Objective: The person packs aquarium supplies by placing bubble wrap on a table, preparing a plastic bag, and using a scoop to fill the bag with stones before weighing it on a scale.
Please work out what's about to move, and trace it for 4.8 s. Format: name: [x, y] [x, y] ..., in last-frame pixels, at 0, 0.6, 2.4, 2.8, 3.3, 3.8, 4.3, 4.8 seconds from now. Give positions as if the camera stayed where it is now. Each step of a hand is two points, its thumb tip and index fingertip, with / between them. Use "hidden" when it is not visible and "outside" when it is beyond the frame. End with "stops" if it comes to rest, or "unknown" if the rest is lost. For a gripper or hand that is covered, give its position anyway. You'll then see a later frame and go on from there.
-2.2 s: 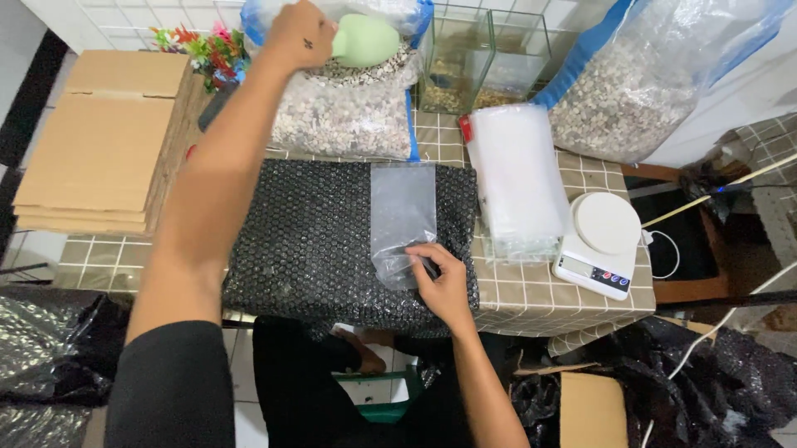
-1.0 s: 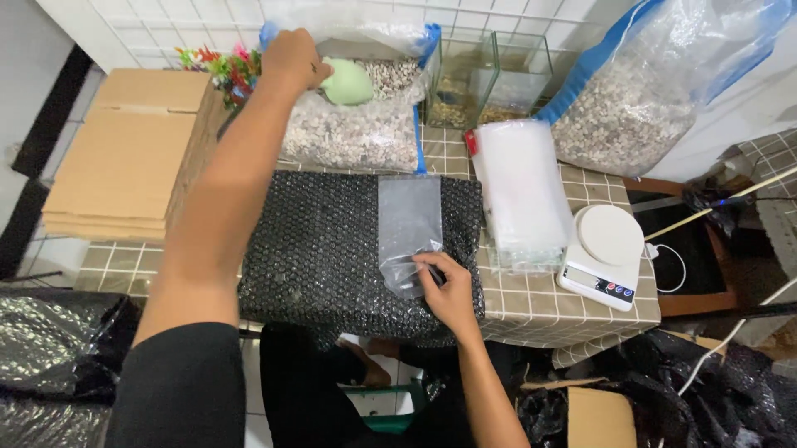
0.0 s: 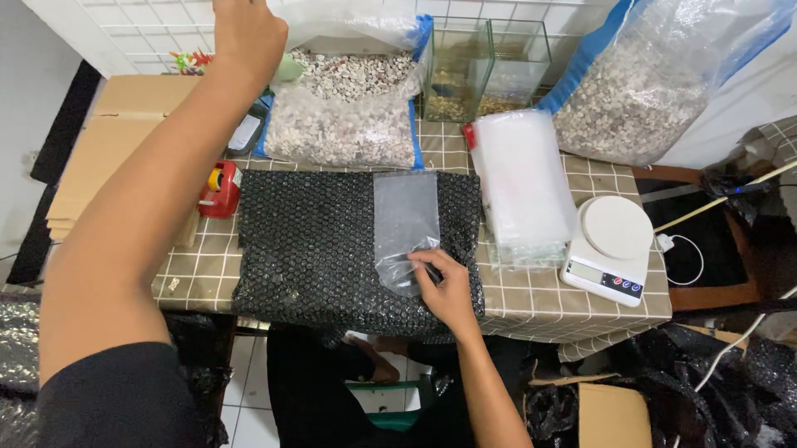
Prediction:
light green plastic scoop: [288, 68] [300, 57] [336, 68] [341, 69] [338, 66] [337, 62] stops
small clear plastic bag: [406, 231] [408, 230] [410, 218] [411, 217] [412, 216] [411, 216] [421, 219] [425, 232]
left hand: [259, 42]/[270, 44] [274, 42]/[280, 51] [327, 72]/[325, 74] [330, 76]/[333, 71] [342, 75]/[326, 55] [338, 76]/[325, 51] [332, 72]/[314, 48] [333, 81]/[310, 54]
right hand: [417, 264]/[406, 257] [416, 264]/[408, 257] [424, 255]/[413, 248] [424, 254]/[414, 246] [424, 252]/[413, 244] [413, 253]/[406, 245] [423, 245]/[411, 235] [420, 257]/[415, 242]

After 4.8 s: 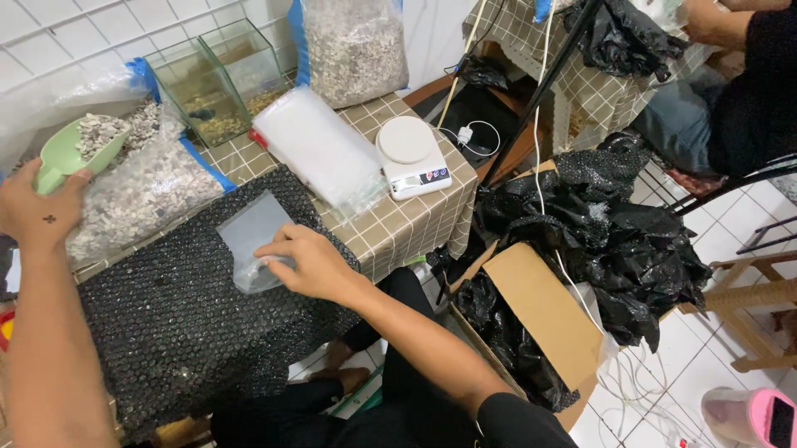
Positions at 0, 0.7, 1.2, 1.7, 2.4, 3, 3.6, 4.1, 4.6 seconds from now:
light green plastic scoop: [75, 151] [57, 173] [66, 254] [127, 334] [179, 339] [178, 328] hidden hidden hidden
small clear plastic bag: [257, 240] [245, 232] [273, 254] [279, 251] [274, 250] [281, 247] [210, 264] [234, 253] [245, 228]
left hand: [89, 169]/[41, 158] [74, 199]/[21, 186] [100, 270]/[35, 259] [152, 358]/[97, 348] [203, 365]/[151, 349] [203, 353]/[150, 334] [75, 199]/[113, 195] [127, 178]/[157, 165] unknown
right hand: [266, 261]/[255, 254] [277, 215]/[265, 208] [243, 292]/[232, 283] [248, 279]/[240, 272] [240, 273]/[231, 268] [234, 268]/[220, 263] [159, 184]/[141, 202] [189, 165]/[207, 180] [238, 170]/[221, 169]

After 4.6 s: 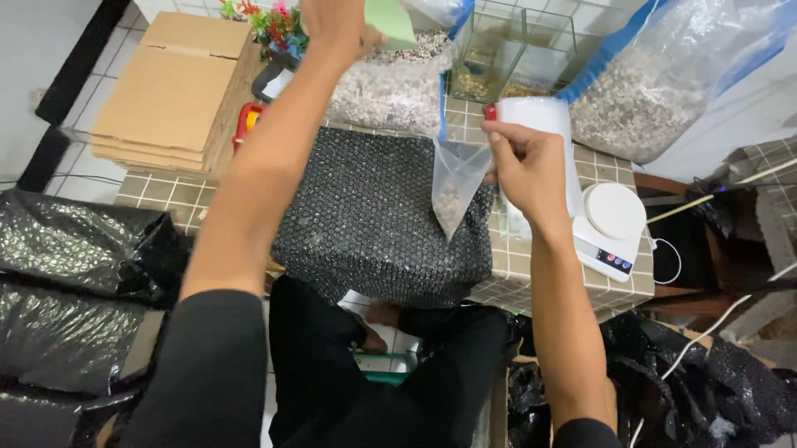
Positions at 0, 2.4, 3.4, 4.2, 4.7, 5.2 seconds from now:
small clear plastic bag: [457, 182] [751, 258] outside [744, 223] [698, 178] [753, 220]
right hand: [496, 137]/[482, 126] [782, 269]/[749, 239] outside outside/[775, 212] [751, 167]/[723, 170] outside/[780, 194]

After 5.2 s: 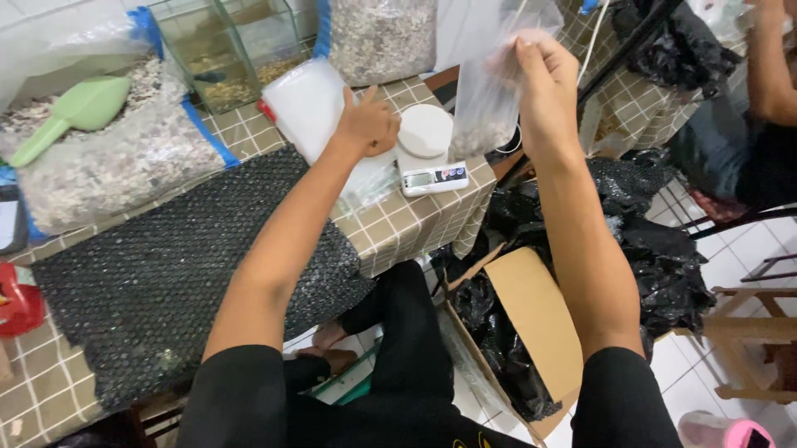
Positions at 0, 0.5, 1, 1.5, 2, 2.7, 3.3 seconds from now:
small clear plastic bag: [494, 85] [483, 71] [475, 69] [448, 71] stops
left hand: [398, 118]/[391, 128] [390, 127]/[375, 138] [284, 157]/[283, 134] [233, 224]/[230, 211] stops
right hand: [520, 38]/[497, 51] [517, 37]/[497, 53] [505, 38]/[483, 57] [469, 55]/[456, 62] [458, 67]/[449, 58] [469, 75]/[456, 73] [485, 76]/[467, 69]

